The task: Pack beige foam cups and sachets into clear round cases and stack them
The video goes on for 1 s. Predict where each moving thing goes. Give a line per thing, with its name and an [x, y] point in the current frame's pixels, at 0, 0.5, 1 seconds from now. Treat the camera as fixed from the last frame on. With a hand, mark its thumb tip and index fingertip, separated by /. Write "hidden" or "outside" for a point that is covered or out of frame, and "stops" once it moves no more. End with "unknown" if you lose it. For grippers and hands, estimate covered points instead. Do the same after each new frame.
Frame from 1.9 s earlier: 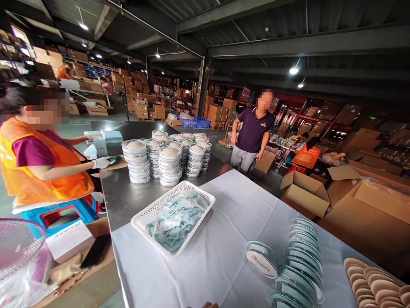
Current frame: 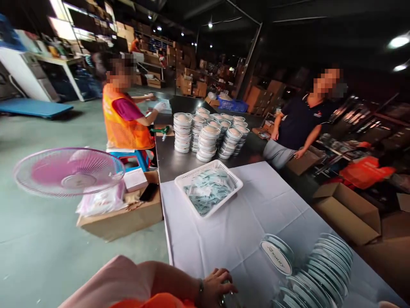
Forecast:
clear round case with label: [277, 254] [277, 254] [260, 263]
left hand: outside/[238, 292] [227, 303]/[234, 296] [234, 307]/[241, 297]

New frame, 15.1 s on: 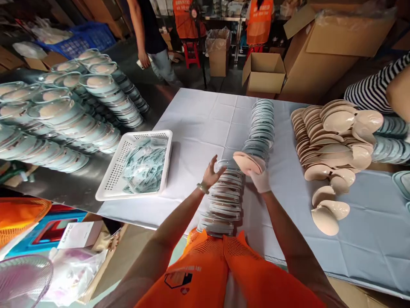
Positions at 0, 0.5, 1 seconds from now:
right hand: [246, 170]/[246, 162] [239, 171]/[235, 170] [218, 211]/[217, 202]

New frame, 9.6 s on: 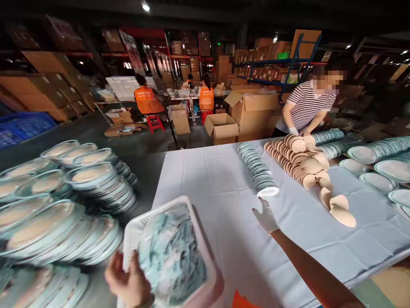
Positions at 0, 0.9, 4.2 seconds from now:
row of empty clear cases: [258, 169] [265, 175] [293, 221]
left hand: [136, 252]/[113, 251] [275, 203]/[269, 187] [294, 231]/[276, 228]
right hand: [254, 206]/[258, 196] [251, 157]/[250, 156] unknown

